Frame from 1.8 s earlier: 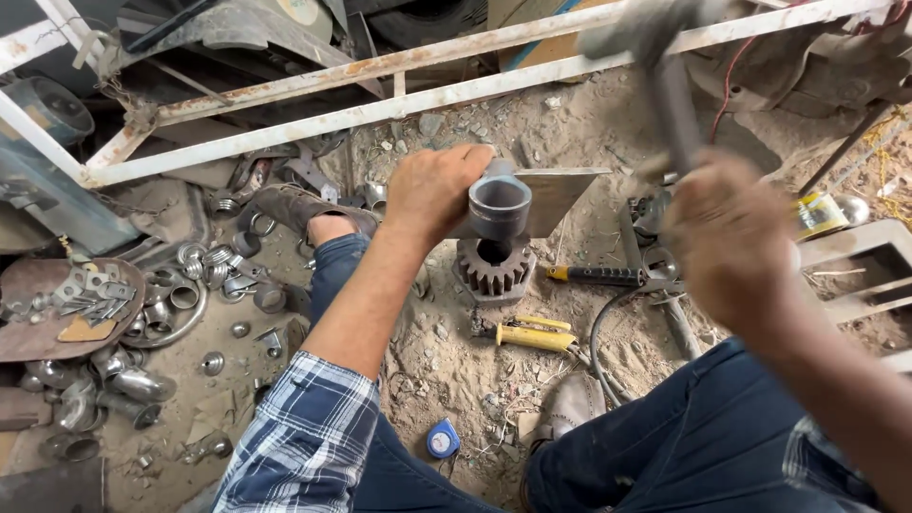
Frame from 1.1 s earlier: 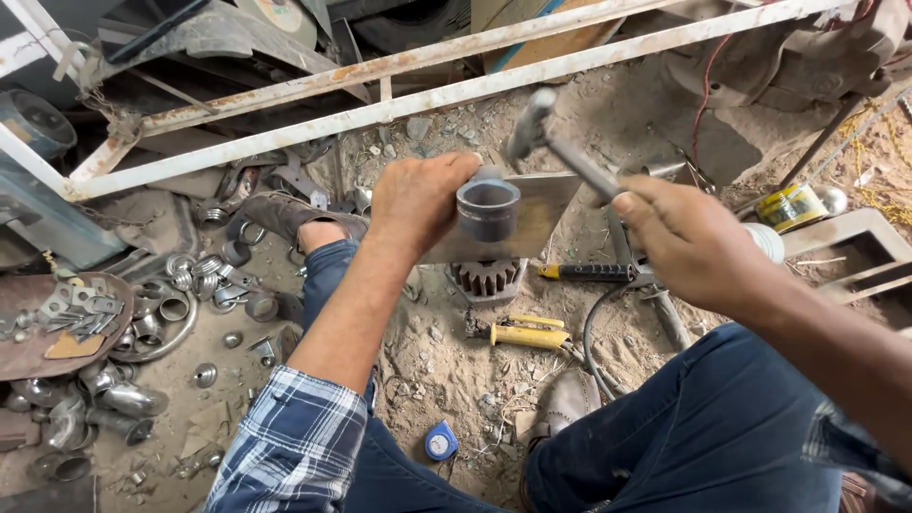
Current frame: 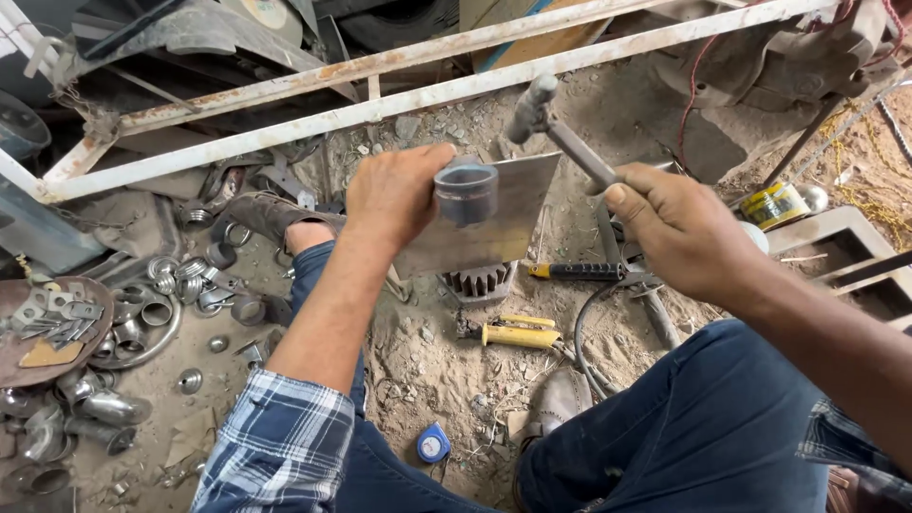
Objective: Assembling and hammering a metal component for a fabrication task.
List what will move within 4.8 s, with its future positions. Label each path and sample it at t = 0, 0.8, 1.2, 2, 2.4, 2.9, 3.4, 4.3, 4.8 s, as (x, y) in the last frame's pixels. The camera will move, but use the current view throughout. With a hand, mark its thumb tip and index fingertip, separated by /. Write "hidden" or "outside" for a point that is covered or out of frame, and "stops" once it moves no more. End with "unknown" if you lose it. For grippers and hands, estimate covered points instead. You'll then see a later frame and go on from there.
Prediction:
steel hoe blade with ring socket: (477, 214) (487, 227) (484, 226) (494, 219) (500, 219) (479, 248) (446, 244) (434, 235) (444, 239)
metal hammer: (581, 154) (606, 165) (570, 192) (609, 147) (588, 183) (605, 220) (564, 230) (513, 265) (505, 294)
left hand: (439, 169)/(448, 171) (448, 188)/(452, 183) (442, 192)/(450, 179) (438, 192)/(444, 182) (450, 202)/(455, 195) (452, 246)/(453, 233) (430, 290)/(443, 268) (410, 314)/(386, 318) (441, 308)/(448, 311)
right hand: (608, 194)/(595, 198) (624, 214)/(634, 246) (608, 210)/(618, 232) (666, 192)/(666, 223) (602, 228)/(616, 252) (608, 245)/(604, 271) (572, 257)/(575, 287) (526, 284)/(533, 306) (512, 311)/(528, 331)

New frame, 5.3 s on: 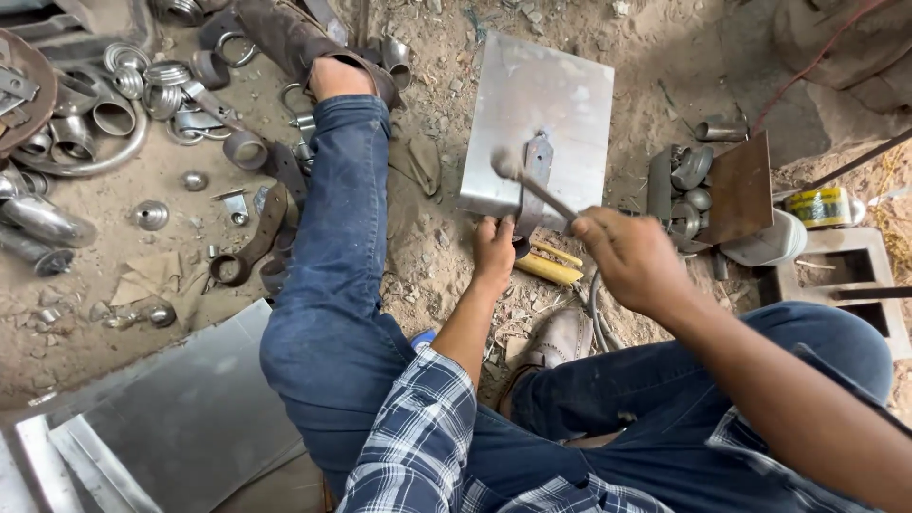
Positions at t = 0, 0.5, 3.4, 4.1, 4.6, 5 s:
steel hoe blade with ring socket: (540, 137) (537, 133) (520, 139) (547, 123) (554, 121) (556, 122)
metal hammer: (549, 200) (577, 239) (624, 244) (595, 214) (575, 221) (566, 223)
left hand: (509, 214)/(513, 223) (508, 213)/(511, 221) (473, 209)/(473, 215) (501, 187)/(513, 203) (502, 192)/(519, 205) (510, 195)/(523, 195)
right hand: (583, 221)/(585, 240) (594, 259)/(601, 270) (584, 276)/(590, 272) (600, 242)/(604, 244) (585, 249)/(587, 230) (584, 259)/(576, 238)

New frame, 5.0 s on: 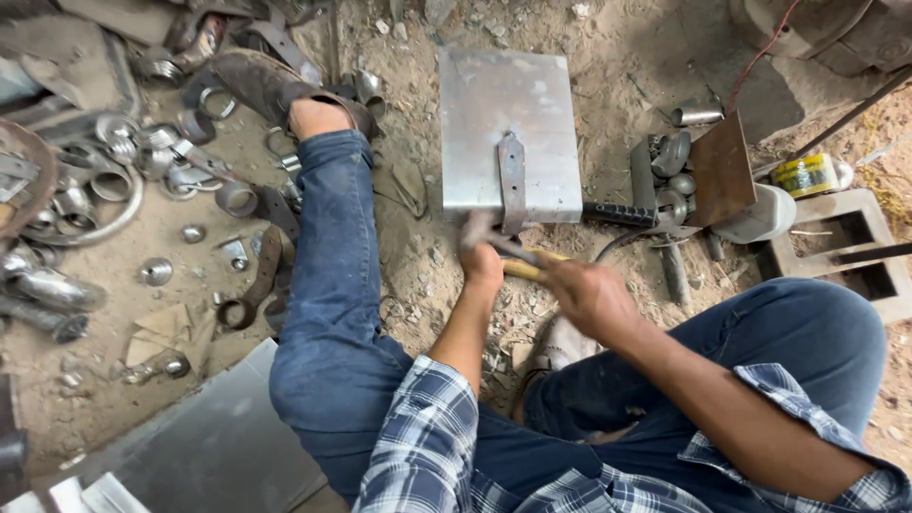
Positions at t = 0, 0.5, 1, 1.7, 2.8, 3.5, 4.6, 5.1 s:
metal hammer: (513, 249) (544, 238) (641, 196) (543, 341) (577, 336) stops
blue tape measure: hidden hidden hidden (438, 376) hidden (485, 311) (587, 241) (645, 216)
left hand: (478, 215)/(492, 212) (467, 215)/(486, 218) (481, 228)/(485, 231) (430, 227)/(397, 213) (484, 344)/(452, 338) (502, 320)/(462, 336) (496, 238)/(490, 248) (485, 244)/(484, 239)
right hand: (549, 275)/(539, 255) (563, 264)/(558, 252) (601, 220)/(600, 231) (527, 343)/(536, 339) (520, 324)/(504, 299) (504, 351)/(486, 296) (574, 249)/(562, 231) (632, 220)/(637, 207)

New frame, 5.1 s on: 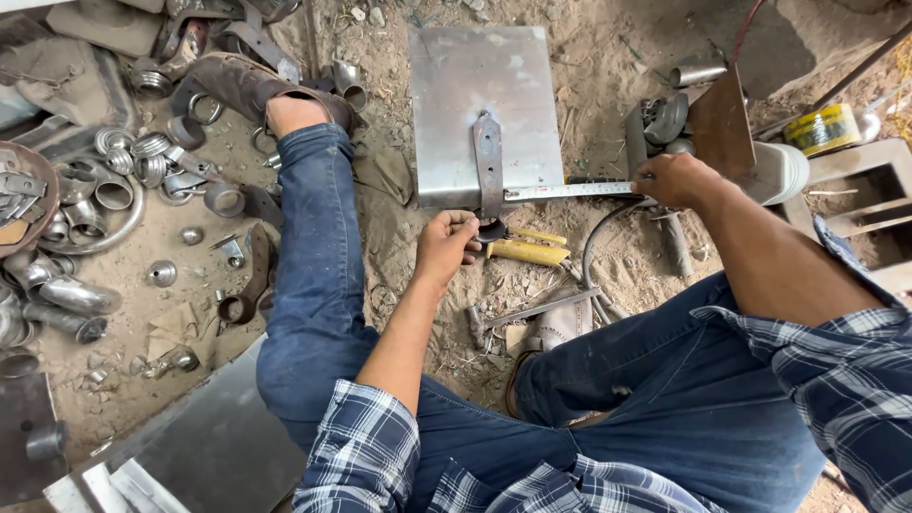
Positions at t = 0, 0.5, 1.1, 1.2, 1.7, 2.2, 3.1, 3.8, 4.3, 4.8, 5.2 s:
blue tape measure: (646, 185) (639, 182) (639, 182) (637, 181) (635, 179) (640, 179) (639, 179) (492, 266) (397, 243) (352, 219) (362, 221)
left hand: (474, 223)/(474, 218) (481, 227)/(479, 215) (473, 216)/(458, 218) (474, 205)/(459, 208) (468, 189)/(482, 198) (473, 189)/(482, 208) (472, 191)/(485, 203) (471, 241)/(475, 243) (411, 193)/(423, 200) (366, 218)/(364, 222) (362, 222)/(379, 223)
right hand: (633, 189)/(639, 176) (626, 186)/(631, 172) (626, 184)/(630, 179) (627, 187)/(630, 180) (624, 183)/(628, 175) (629, 182)/(633, 177) (627, 183)/(629, 175) (489, 233)/(477, 240) (496, 234)/(475, 232) (508, 235)/(487, 239) (507, 237)/(486, 241)

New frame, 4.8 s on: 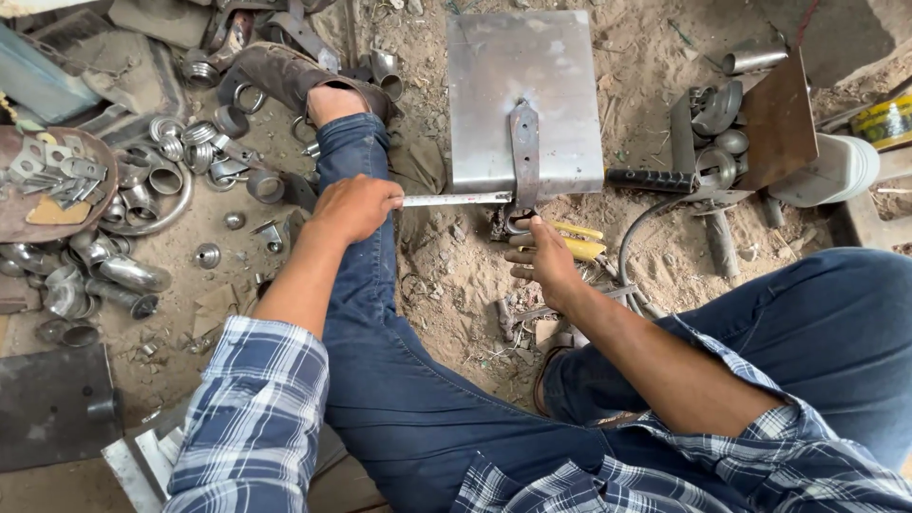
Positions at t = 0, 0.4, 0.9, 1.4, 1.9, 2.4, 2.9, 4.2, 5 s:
blue tape measure: (385, 201) (394, 204) (389, 197) (400, 195) (409, 195) (425, 200) (427, 196) hidden hidden
left hand: (398, 199)/(397, 204) (395, 204)/(411, 206) (397, 200)/(406, 202) (408, 194)/(409, 198) (409, 198)/(423, 195) (436, 198)/(441, 201) (432, 197)/(442, 194) (489, 332)/(487, 322) (507, 204)/(487, 210)
right hand: (537, 221)/(516, 225) (536, 222)/(514, 227) (534, 223)/(514, 227) (532, 223)/(512, 227) (532, 222)/(513, 227) (531, 222)/(525, 219) (531, 223)/(520, 220) (556, 208)/(553, 209) (556, 205)/(555, 202)

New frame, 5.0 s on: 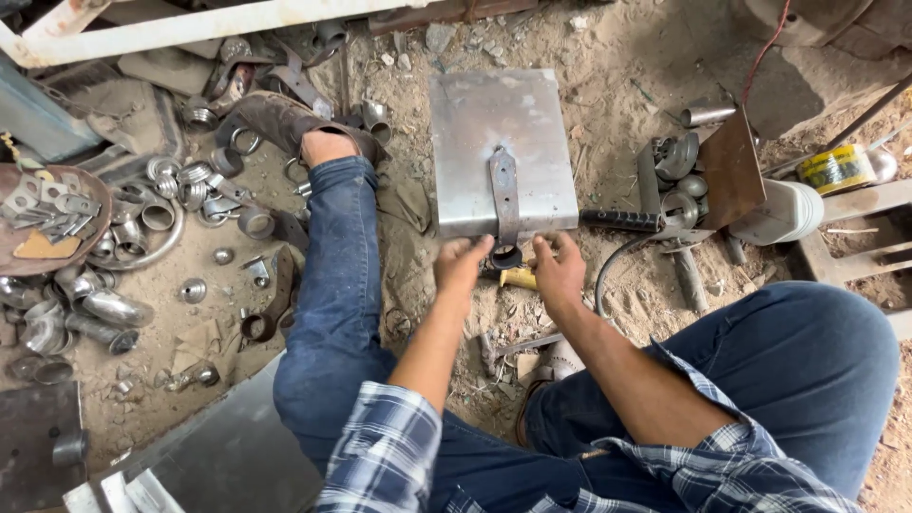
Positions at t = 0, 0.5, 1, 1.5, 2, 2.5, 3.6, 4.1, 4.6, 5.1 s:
steel hoe blade with ring socket: (502, 154) (505, 152) (508, 154) (509, 158) (537, 138) (568, 109) (576, 92) (570, 93) (568, 99) (547, 118)
left hand: (491, 241)/(472, 245) (511, 232)/(509, 234) (509, 205)/(506, 212) (487, 171)/(494, 196) (478, 173)/(505, 182) (466, 187)/(502, 199) (462, 197)/(501, 211) (460, 202)/(499, 210) (457, 204)/(492, 205) (456, 203)/(490, 213)
right hand: (538, 241)/(537, 239) (522, 254)/(525, 248) (555, 239)/(558, 234) (569, 238)/(566, 233) (574, 236)/(572, 231) (562, 236)/(559, 232) (563, 236)/(560, 234) (565, 239)/(563, 236) (568, 227)/(563, 224) (591, 186)/(559, 181)

